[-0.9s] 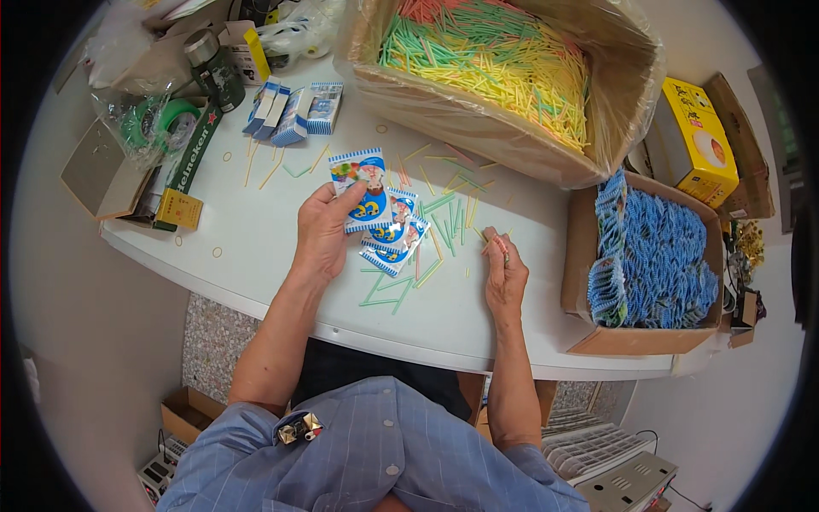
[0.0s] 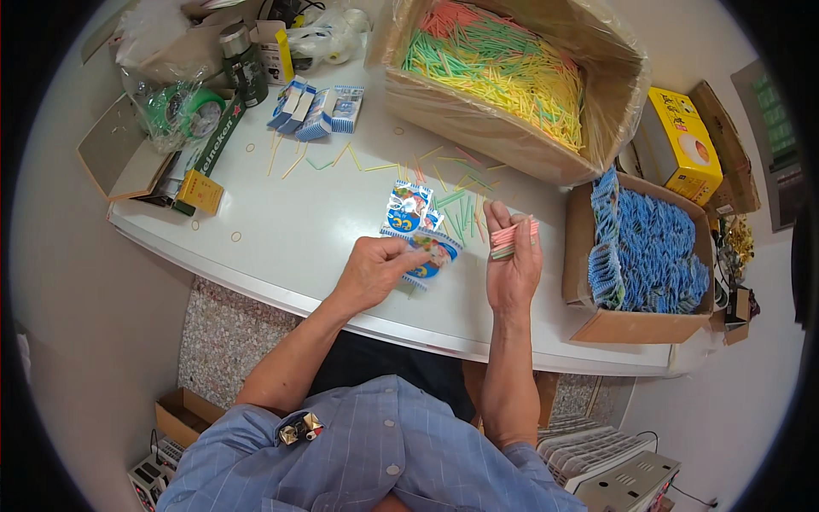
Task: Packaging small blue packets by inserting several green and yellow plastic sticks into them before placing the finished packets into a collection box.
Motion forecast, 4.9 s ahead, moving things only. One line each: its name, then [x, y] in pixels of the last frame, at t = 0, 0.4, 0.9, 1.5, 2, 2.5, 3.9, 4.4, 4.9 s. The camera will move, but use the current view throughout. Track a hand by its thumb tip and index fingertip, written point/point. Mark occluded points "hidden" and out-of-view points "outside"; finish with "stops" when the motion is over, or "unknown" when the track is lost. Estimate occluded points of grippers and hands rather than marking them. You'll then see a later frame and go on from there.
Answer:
blue and white printed packet: [429, 257] [433, 287] [431, 291] [424, 278] [411, 270] [522, 276] [526, 270] stops
bundle of pink and green sticks: [512, 239] [492, 236] [465, 249] [442, 239] hidden hidden hidden hidden hidden
bundle of pink sticks: hidden hidden hidden hidden hidden hidden hidden [505, 53] [450, 241]
left hand: [420, 255]/[415, 268] [427, 280]/[424, 290] [432, 278]/[435, 282] [432, 262]/[436, 251] [417, 239]/[420, 233] [414, 219]/[390, 204] [392, 215]/[389, 208] [403, 132]/[379, 108] [470, 197]/[478, 223]
right hand: [531, 224]/[512, 219] [516, 220]/[493, 214] [481, 236]/[459, 234] [460, 228]/[447, 197] [426, 260]/[448, 215] [522, 264]/[531, 259] [466, 24]/[464, 15] [505, 60]/[500, 85] [447, 223]/[435, 247]

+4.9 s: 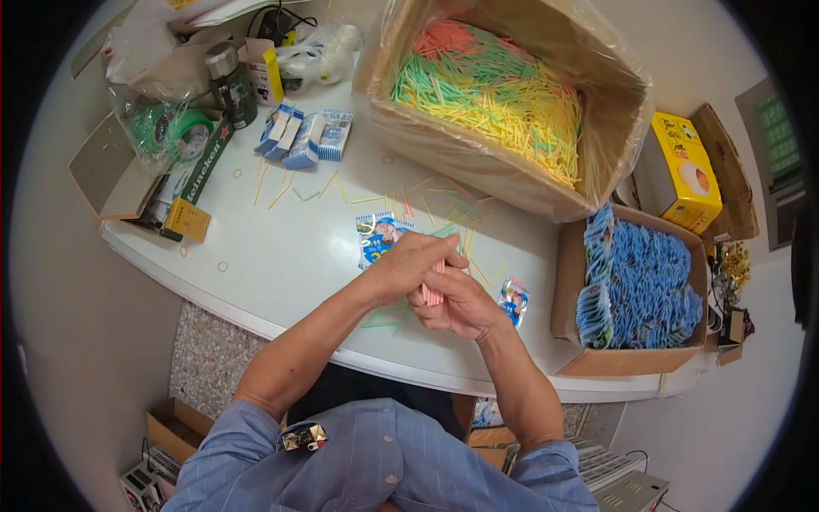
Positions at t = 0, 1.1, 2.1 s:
bundle of pink sticks: [433, 284] [497, 254] [496, 263]
blue and white printed packet: [377, 239] [381, 245] [400, 261]
left hand: [455, 239]/[462, 264] [372, 246]/[361, 232] [391, 257]/[393, 260]
right hand: [429, 268]/[417, 291] [491, 249]/[487, 242] [505, 248]/[487, 243]

